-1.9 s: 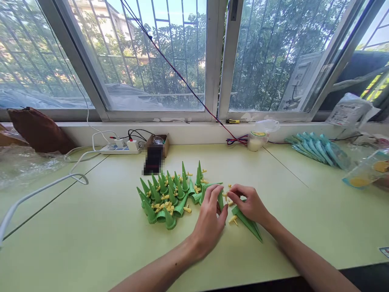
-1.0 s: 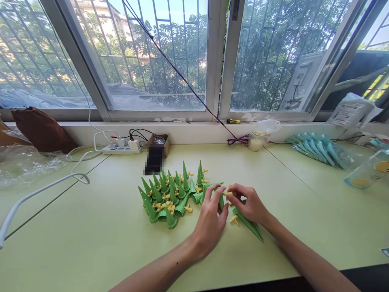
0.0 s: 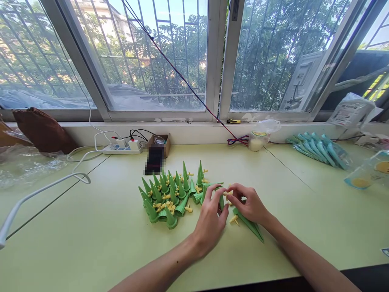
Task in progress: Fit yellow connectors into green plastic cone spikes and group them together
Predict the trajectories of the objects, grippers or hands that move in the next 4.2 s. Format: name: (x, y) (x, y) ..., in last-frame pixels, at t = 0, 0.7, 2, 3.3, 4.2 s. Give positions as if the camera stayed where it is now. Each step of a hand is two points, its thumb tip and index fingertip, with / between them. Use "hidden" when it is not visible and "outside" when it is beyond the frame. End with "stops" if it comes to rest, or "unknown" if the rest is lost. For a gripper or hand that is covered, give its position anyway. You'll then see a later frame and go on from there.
yellow plastic connector: (228, 193) (226, 193) (227, 194) (225, 204) hidden
left hand: (224, 205)/(229, 193) (224, 206)/(229, 193) (224, 202)/(227, 193) (223, 207)/(229, 201) (225, 201)/(230, 200)
right hand: (228, 195)/(226, 194) (228, 193)/(229, 201) (228, 195)/(227, 197) (240, 177)/(241, 184) (236, 182)/(238, 192)

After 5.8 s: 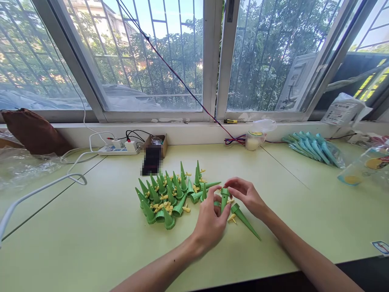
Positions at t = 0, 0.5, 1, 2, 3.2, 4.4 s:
yellow plastic connector: (231, 202) (231, 202) (229, 202) (227, 200) (228, 189) (229, 190)
left hand: (231, 202)/(225, 188) (224, 199)/(222, 187) (226, 198)/(222, 185) (225, 196)/(221, 185) (226, 198)/(222, 185) (223, 195)/(219, 185)
right hand: (228, 188)/(226, 187) (231, 183)/(230, 184) (228, 196)/(226, 195) (229, 198)/(229, 200) (230, 187)/(224, 188) (229, 189)/(230, 186)

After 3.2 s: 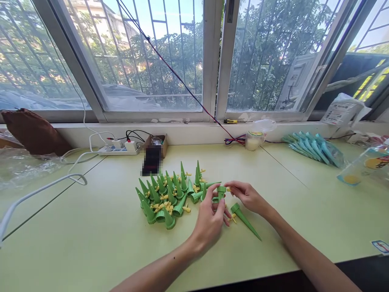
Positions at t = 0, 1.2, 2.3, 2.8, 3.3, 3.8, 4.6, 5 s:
green plastic cone spike: (221, 195) (219, 195) (223, 202) (222, 203) (223, 204) (222, 204) stops
left hand: (226, 198)/(222, 185) (223, 195)/(219, 185) (230, 199)/(220, 191) (230, 198)/(218, 193) stops
right hand: (230, 187)/(224, 188) (230, 189)/(230, 186) (227, 189)/(230, 193) (226, 188)/(232, 195) (226, 189)/(231, 196) (225, 192)/(230, 196) (226, 189)/(231, 198) (226, 192)/(227, 197)

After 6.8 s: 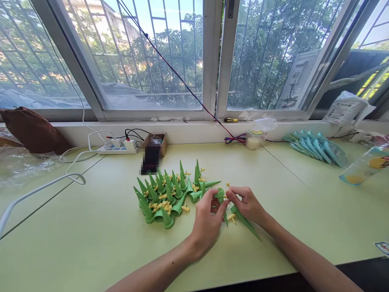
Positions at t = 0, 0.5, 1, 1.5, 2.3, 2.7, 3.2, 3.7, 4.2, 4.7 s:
left hand: (229, 200)/(224, 195) (228, 197)/(221, 194) (226, 196)/(220, 195) (225, 194)/(219, 198) (223, 194)/(218, 199) (223, 193)/(219, 199) (232, 201)/(223, 191) (230, 202)/(223, 189) stops
right hand: (226, 191)/(235, 205) (226, 190)/(230, 202) (226, 191)/(224, 196) (225, 192)/(223, 197) (224, 195)/(222, 198) (224, 195)/(223, 199) (226, 191)/(227, 199) (226, 191)/(231, 203) stops

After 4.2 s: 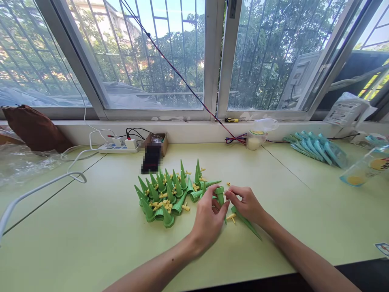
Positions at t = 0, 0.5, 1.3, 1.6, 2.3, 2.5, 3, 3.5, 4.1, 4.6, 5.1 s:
green plastic cone spike: hidden hidden hidden hidden hidden hidden hidden (216, 196) (230, 180) (226, 181) (227, 182)
green plastic cone spike: (221, 200) (221, 199) (216, 196) (215, 196) (214, 199) (214, 198) (211, 193) (206, 187) (217, 199) (208, 188) (206, 186)
yellow plastic connector: hidden hidden hidden (223, 202) (223, 202) (223, 202) (222, 203) (224, 195) (231, 184) stops
yellow plastic connector: (226, 192) (226, 192) (223, 190) (221, 188) (218, 186) (218, 186) (217, 185) (214, 183) (224, 198) (216, 188) (216, 189)
left hand: (229, 201)/(223, 188) (228, 200)/(222, 188) (222, 197)/(215, 186) (220, 194)/(213, 185) (219, 193)/(210, 184) (219, 193)/(211, 184) (218, 191)/(209, 182) (214, 187)/(207, 181) (220, 200)/(221, 193) (219, 206)/(218, 191) (214, 201)/(218, 190)
right hand: (226, 191)/(232, 204) (226, 191)/(231, 203) (223, 198)/(222, 198) (225, 195)/(223, 198) (227, 207)/(218, 195) (226, 209)/(221, 201) (223, 206)/(224, 206) (224, 196)/(223, 198) (236, 183)/(237, 186) (233, 181)/(234, 186) (226, 193)/(238, 203)

